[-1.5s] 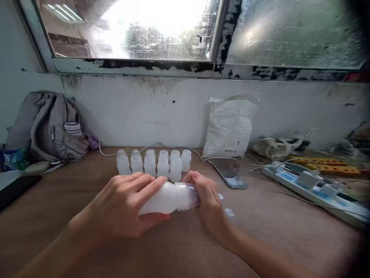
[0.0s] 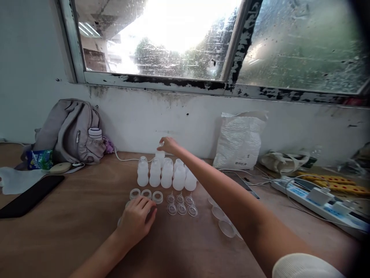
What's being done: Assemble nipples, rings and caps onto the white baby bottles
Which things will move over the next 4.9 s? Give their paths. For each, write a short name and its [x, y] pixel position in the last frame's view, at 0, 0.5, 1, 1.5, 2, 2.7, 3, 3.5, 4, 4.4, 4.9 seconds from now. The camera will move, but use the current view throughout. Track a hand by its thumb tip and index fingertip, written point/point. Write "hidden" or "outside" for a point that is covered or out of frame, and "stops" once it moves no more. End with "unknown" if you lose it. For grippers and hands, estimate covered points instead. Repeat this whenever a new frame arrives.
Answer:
translucent screw ring: hidden hidden [146, 206] [165, 227] [188, 224] [191, 231] [191, 228] [189, 222] [192, 225] [193, 230] [194, 231]
clear silicone nipple: [193, 210] [193, 210] [193, 210] [193, 210] [191, 218] [188, 230] [190, 227] [186, 222] [190, 225] [191, 229] [192, 230]
left hand: [154, 208]/[156, 208] [148, 204]/[149, 202] [147, 206]/[149, 201] [167, 231]/[172, 222] [192, 235]/[193, 217] [195, 243]/[190, 227] [196, 241]/[192, 225] [196, 225]/[187, 223] [194, 223]/[191, 220] [196, 227]/[192, 226] [195, 224]/[193, 228]
right hand: [158, 150]/[160, 144] [151, 159]/[155, 152] [161, 146]/[163, 144] [196, 211]/[194, 199] [196, 238]/[192, 231] [205, 235]/[194, 227] [196, 235]/[192, 229] [198, 222]/[193, 220] [196, 223]/[190, 219] [194, 226]/[193, 227] [195, 224]/[195, 227]

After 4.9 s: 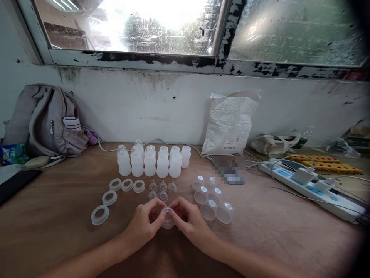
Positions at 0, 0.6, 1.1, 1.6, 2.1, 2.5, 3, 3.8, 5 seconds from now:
translucent screw ring: [168, 217] [168, 222] [168, 212] [168, 214] [169, 212] [168, 218] [167, 217] [166, 214] [154, 206]
clear silicone nipple: [168, 216] [168, 221] [168, 216] [168, 217] [169, 213] [168, 218] [167, 219] [172, 211] [155, 206]
left hand: [168, 211]/[168, 214] [169, 216]/[167, 220] [165, 217]/[167, 212] [165, 218]/[169, 212] [167, 211]/[168, 210] [167, 213]/[168, 216] [165, 217]/[164, 215] [169, 211]/[164, 209] [161, 214]/[160, 201]
right hand: [168, 211]/[170, 213] [168, 215]/[172, 218] [173, 218]/[170, 214] [175, 220]/[172, 214] [172, 212]/[171, 210] [169, 213]/[171, 214] [169, 216]/[169, 214] [176, 200]/[180, 213] [172, 153]/[169, 151]

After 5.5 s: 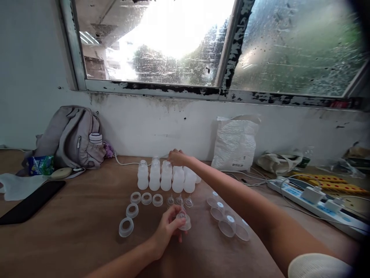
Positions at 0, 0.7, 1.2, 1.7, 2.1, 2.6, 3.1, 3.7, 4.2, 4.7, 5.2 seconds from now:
white baby bottle body: [168, 163] [196, 206] [193, 226] [195, 226] [197, 227] [201, 227] [192, 213] [191, 213] [191, 213] [200, 224] [216, 250]
translucent screw ring: [183, 222] [171, 210] [188, 205] [197, 214] [196, 214] [200, 215] [204, 205] [206, 209] [205, 210] [208, 205] [217, 222]
clear silicone nipple: [182, 217] [172, 208] [189, 203] [197, 211] [196, 209] [200, 210] [211, 202] [213, 206] [212, 207] [213, 197] [218, 213]
left hand: [185, 218]/[186, 216] [170, 205]/[173, 205] [187, 207]/[190, 200] [201, 219]/[202, 208] [200, 223]/[198, 202] [206, 233]/[200, 207] [198, 218]/[189, 206] [197, 224]/[192, 207] [196, 223]/[191, 207] [193, 213]/[204, 224] outside/[229, 271]
right hand: [171, 166]/[169, 165] [198, 200]/[202, 188] [190, 248]/[185, 220] [192, 244]/[185, 219] [196, 250]/[191, 206] [209, 214]/[199, 206] [214, 202]/[211, 202] [218, 207]/[214, 203] [214, 204]/[218, 209] [212, 207]/[197, 199] [215, 223]/[204, 218]

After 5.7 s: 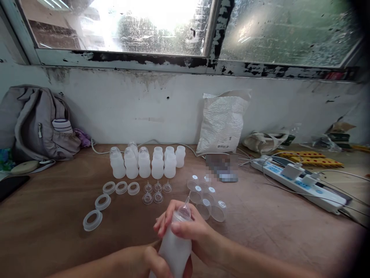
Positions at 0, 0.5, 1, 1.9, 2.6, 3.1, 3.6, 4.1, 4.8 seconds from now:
white baby bottle body: [174, 250] [172, 239] [157, 240] [153, 226] [156, 227] [154, 227] [152, 226] [147, 222] [147, 219]
translucent screw ring: [182, 218] [185, 225] [182, 242] [173, 222] [176, 227] [177, 226] [171, 224] [167, 215] [167, 214]
clear silicone nipple: [185, 208] [188, 219] [193, 243] [189, 234] [186, 228] [186, 230] [180, 223] [175, 213] [177, 213]
clear plastic bottle cap: [203, 208] [203, 208] [203, 208] [203, 208] [203, 208] [203, 208] [202, 212] [188, 201] [182, 213]
right hand: [174, 226]/[169, 220] [170, 237]/[168, 228] [183, 265]/[171, 223] [182, 238]/[173, 217] [182, 238]/[174, 216] [183, 240]/[173, 215] [208, 211]/[200, 206] [199, 199]/[194, 197] [193, 216]/[194, 210]

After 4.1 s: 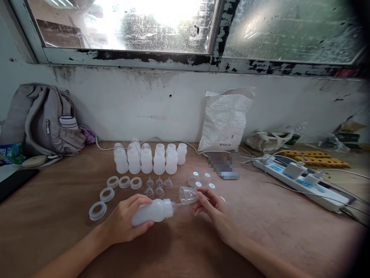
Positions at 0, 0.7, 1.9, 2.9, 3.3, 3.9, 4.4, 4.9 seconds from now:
white baby bottle body: [149, 213] [149, 211] [151, 225] [154, 217] [163, 112] [146, 145] stops
translucent screw ring: [168, 208] [168, 206] [173, 220] [173, 210] [179, 106] hidden hidden hidden
clear silicone nipple: [176, 205] [177, 205] [183, 219] [181, 208] [186, 104] hidden hidden hidden
clear plastic bottle cap: [188, 195] [183, 206] [185, 220] [182, 208] [188, 104] [146, 137] stops
left hand: [149, 221]/[153, 203] [152, 215]/[152, 203] [152, 236]/[155, 215] [156, 230]/[155, 206] [137, 189]/[141, 183] [133, 186]/[138, 186] [133, 187]/[138, 186] [137, 190]/[141, 188]
right hand: [199, 194]/[195, 192] [193, 208]/[194, 203] [189, 228]/[180, 209] [186, 211]/[177, 197] [181, 104]/[188, 95] [146, 141]/[145, 136] [141, 139]/[144, 135] [155, 183]/[155, 179]

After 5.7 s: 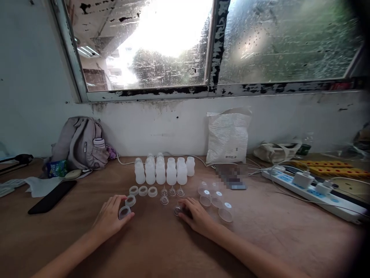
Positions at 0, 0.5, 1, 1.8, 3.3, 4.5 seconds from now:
translucent screw ring: [124, 212] [156, 214] [177, 215] [177, 220] [178, 213] [178, 216]
clear silicone nipple: [179, 210] [177, 218] [177, 213] [177, 218] stops
left hand: [131, 213]/[128, 203] [160, 219]/[160, 209] [182, 228]/[180, 204] [180, 228]/[179, 215] [177, 213]/[178, 212] [175, 219]/[176, 216]
right hand: [181, 214]/[178, 205] [183, 219]/[179, 213] [185, 210]/[181, 206] [182, 214]/[180, 215] [180, 214]/[178, 209] [184, 220]/[179, 216]

